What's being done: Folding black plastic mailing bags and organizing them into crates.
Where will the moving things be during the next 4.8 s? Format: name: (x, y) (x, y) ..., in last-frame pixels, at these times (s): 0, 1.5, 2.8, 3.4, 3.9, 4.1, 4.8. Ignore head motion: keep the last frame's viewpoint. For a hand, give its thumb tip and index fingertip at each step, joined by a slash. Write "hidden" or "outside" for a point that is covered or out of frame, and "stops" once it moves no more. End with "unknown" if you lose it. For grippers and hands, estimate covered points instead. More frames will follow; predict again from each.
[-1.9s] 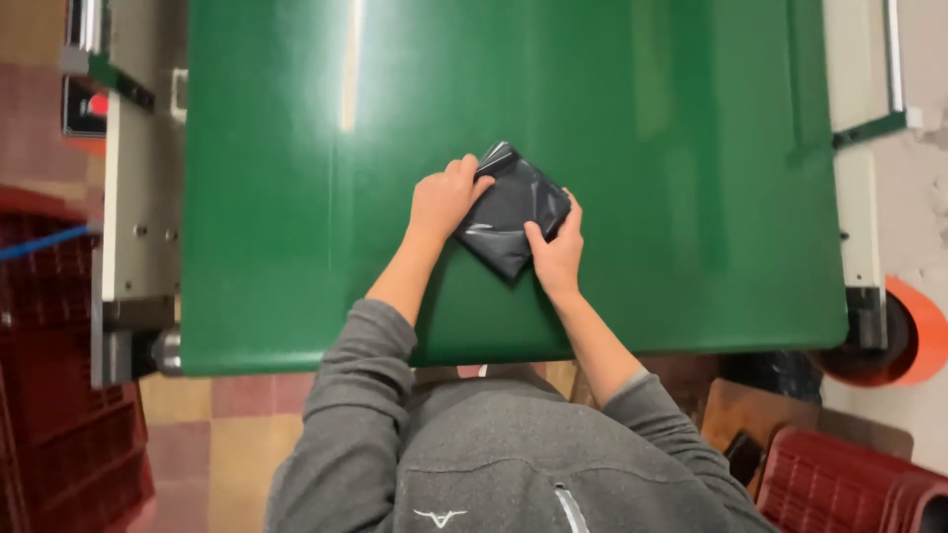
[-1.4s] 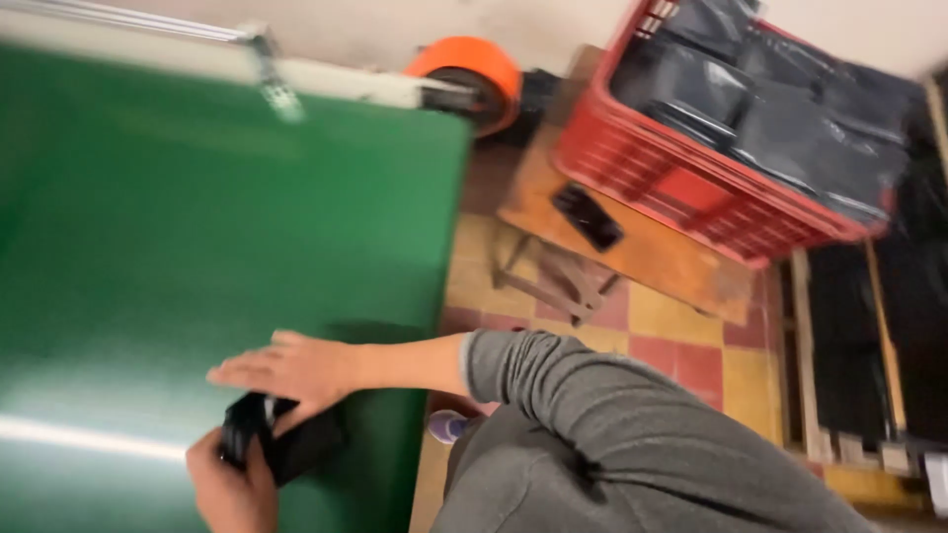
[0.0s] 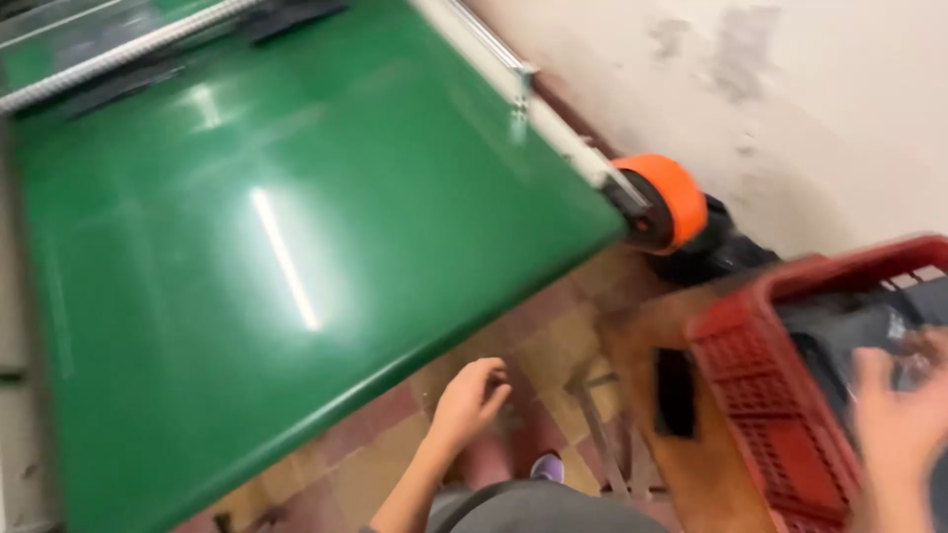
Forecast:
black plastic mailing bag: (126, 87) (120, 339) (149, 283) (218, 273) (197, 270) (208, 282) (262, 307)
left hand: (497, 388)/(490, 364) (231, 411)/(213, 396) (148, 384)/(143, 375) (180, 273)/(167, 272) (139, 308)/(203, 288) (136, 328)/(188, 311) (228, 305)/(251, 323)

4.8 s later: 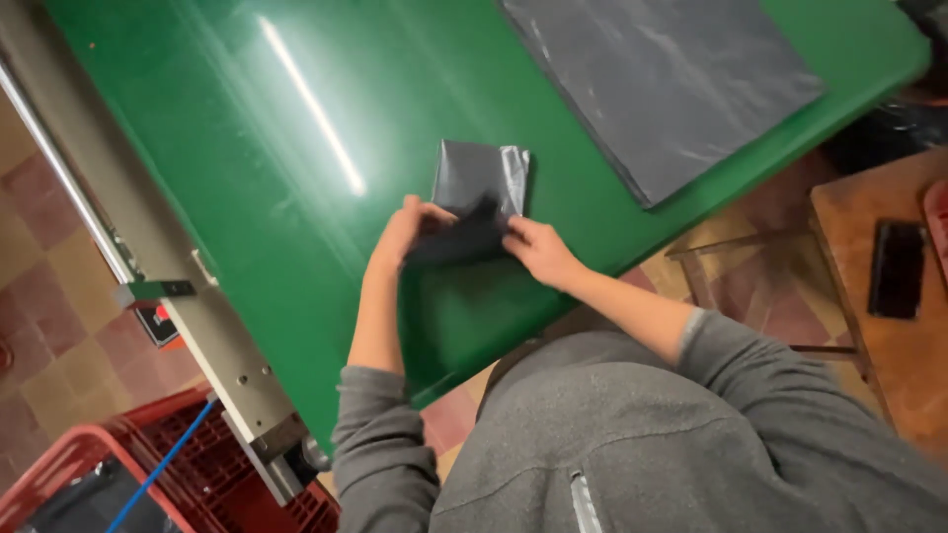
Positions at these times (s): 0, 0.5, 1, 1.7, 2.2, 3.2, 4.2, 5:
black plastic mailing bag: (664, 74) (664, 74) (608, 40) (627, 95) (613, 107) (638, 93) (721, 91) (523, 188)
left hand: (422, 202)/(449, 222) (454, 203)/(422, 207) (648, 214)/(646, 178) (560, 96)/(564, 105) (536, 67)/(514, 72) (640, 158)/(628, 125) (681, 82)/(671, 74) (483, 192)/(450, 185)
right hand: (505, 246)/(496, 237) (553, 234)/(551, 210) (664, 205)/(665, 168) outside outside (751, 77)/(734, 59) (745, 113)/(750, 104) (526, 204)/(537, 157)

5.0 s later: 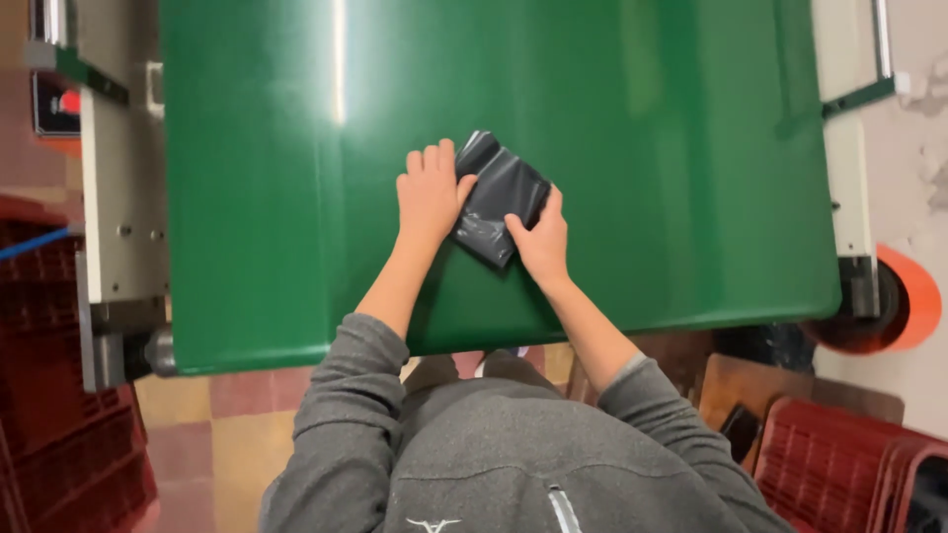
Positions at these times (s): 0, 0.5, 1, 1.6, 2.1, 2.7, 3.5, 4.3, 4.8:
black plastic mailing bag: (499, 198) (623, 351) outside hidden hidden hidden hidden hidden hidden
black plastic mailing bag: hidden hidden hidden hidden outside outside (213, 236) (332, 153) (335, 153)
left hand: (474, 180)/(446, 152) (591, 338)/(607, 312) (695, 458)/(725, 439) (608, 439)/(614, 408) (591, 465)/(593, 441) (344, 403)/(327, 363) (351, 320)/(344, 315) (222, 59)/(213, 51) (284, 98)/(260, 72)
right hand: (508, 218)/(544, 181) (633, 373)/(698, 323) outside outside (741, 441)/(745, 428) (461, 337)/(460, 311) (385, 335)/(361, 304) (418, 90)/(425, 74) (402, 102)/(408, 76)

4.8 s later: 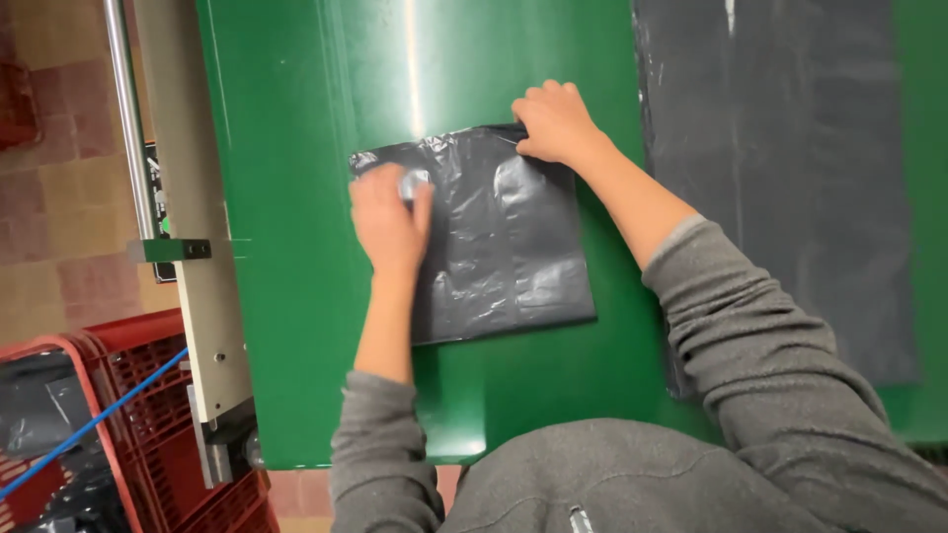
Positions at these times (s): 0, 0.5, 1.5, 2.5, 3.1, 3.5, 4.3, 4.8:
black plastic mailing bag: (481, 237) (505, 284) (570, 304) (579, 302) stops
black plastic mailing bag: (778, 170) (778, 170) (778, 170) (847, 117) (884, 217) (794, 213) (819, 237) (864, 270)
left hand: (422, 186)/(399, 170) (354, 236)/(427, 214) (518, 288)/(525, 309) (737, 307)/(755, 283) (760, 293)/(748, 294) (699, 167)/(679, 171) (658, 190)/(710, 185) (762, 333)/(772, 313)
right hand: (523, 147)/(525, 119) (590, 266)/(584, 262) (572, 351)/(566, 343) (770, 316)/(786, 286) outside (888, 109)/(888, 94) (940, 223)/outside (911, 330)/(909, 305)

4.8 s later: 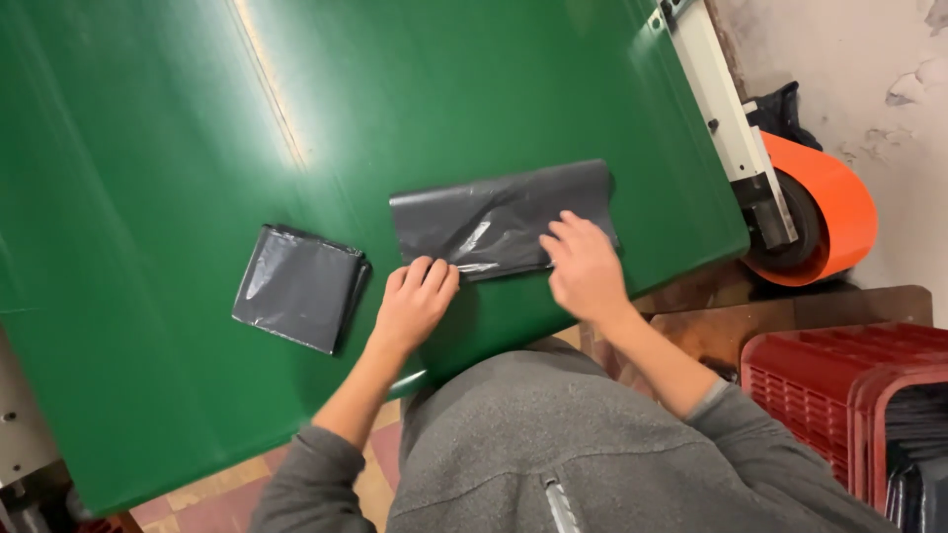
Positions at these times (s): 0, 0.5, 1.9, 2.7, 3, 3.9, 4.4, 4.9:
black plastic mailing bag: (501, 221) (549, 227) (256, 319) outside outside hidden hidden hidden
left hand: (453, 291)/(450, 270) (509, 188)/(513, 232) (228, 292)/(194, 283) outside outside outside outside outside/(177, 515)
right hand: (554, 269)/(542, 247) (560, 280)/(559, 275) (287, 327)/(314, 300) outside outside outside (279, 467)/(286, 428) (248, 498)/(239, 461)

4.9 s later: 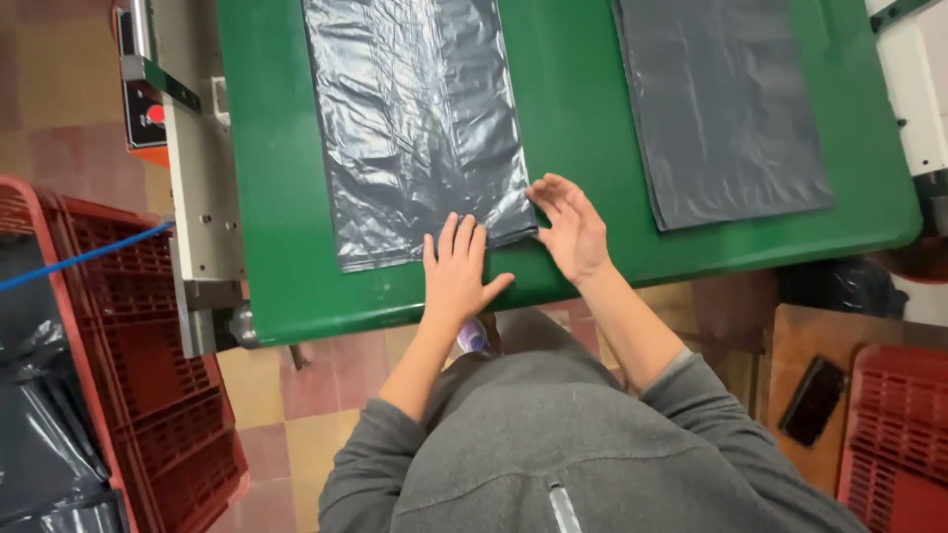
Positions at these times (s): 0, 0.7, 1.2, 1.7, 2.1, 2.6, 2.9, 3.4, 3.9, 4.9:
black plastic mailing bag: (422, 118) (454, 126) (476, 77) (473, 53) (469, 57) (462, 88) (492, 149) (496, 141) (469, 152) (469, 152)
black plastic mailing bag: (718, 104) (718, 104) (718, 104) (718, 104) (718, 104) (718, 104) (718, 104) (718, 104) (652, 67) (639, 105)
left hand: (506, 274)/(477, 225) (452, 301)/(455, 281) (375, 14)/(369, 11) outside (347, 49)/(403, 54) (413, 158)/(400, 127) (465, 184)/(461, 191) (469, 123)/(445, 123) (628, 208)/(650, 164) (667, 125)/(660, 122)
right hand: (574, 192)/(551, 177) (570, 246)/(555, 240) (551, 34)/(547, 12) (502, 0)/outside (529, 32)/(526, 11) (521, 129)/(511, 104) (480, 215)/(466, 193) (527, 160)/(521, 160) (645, 199)/(662, 172) (829, 97)/(829, 85)

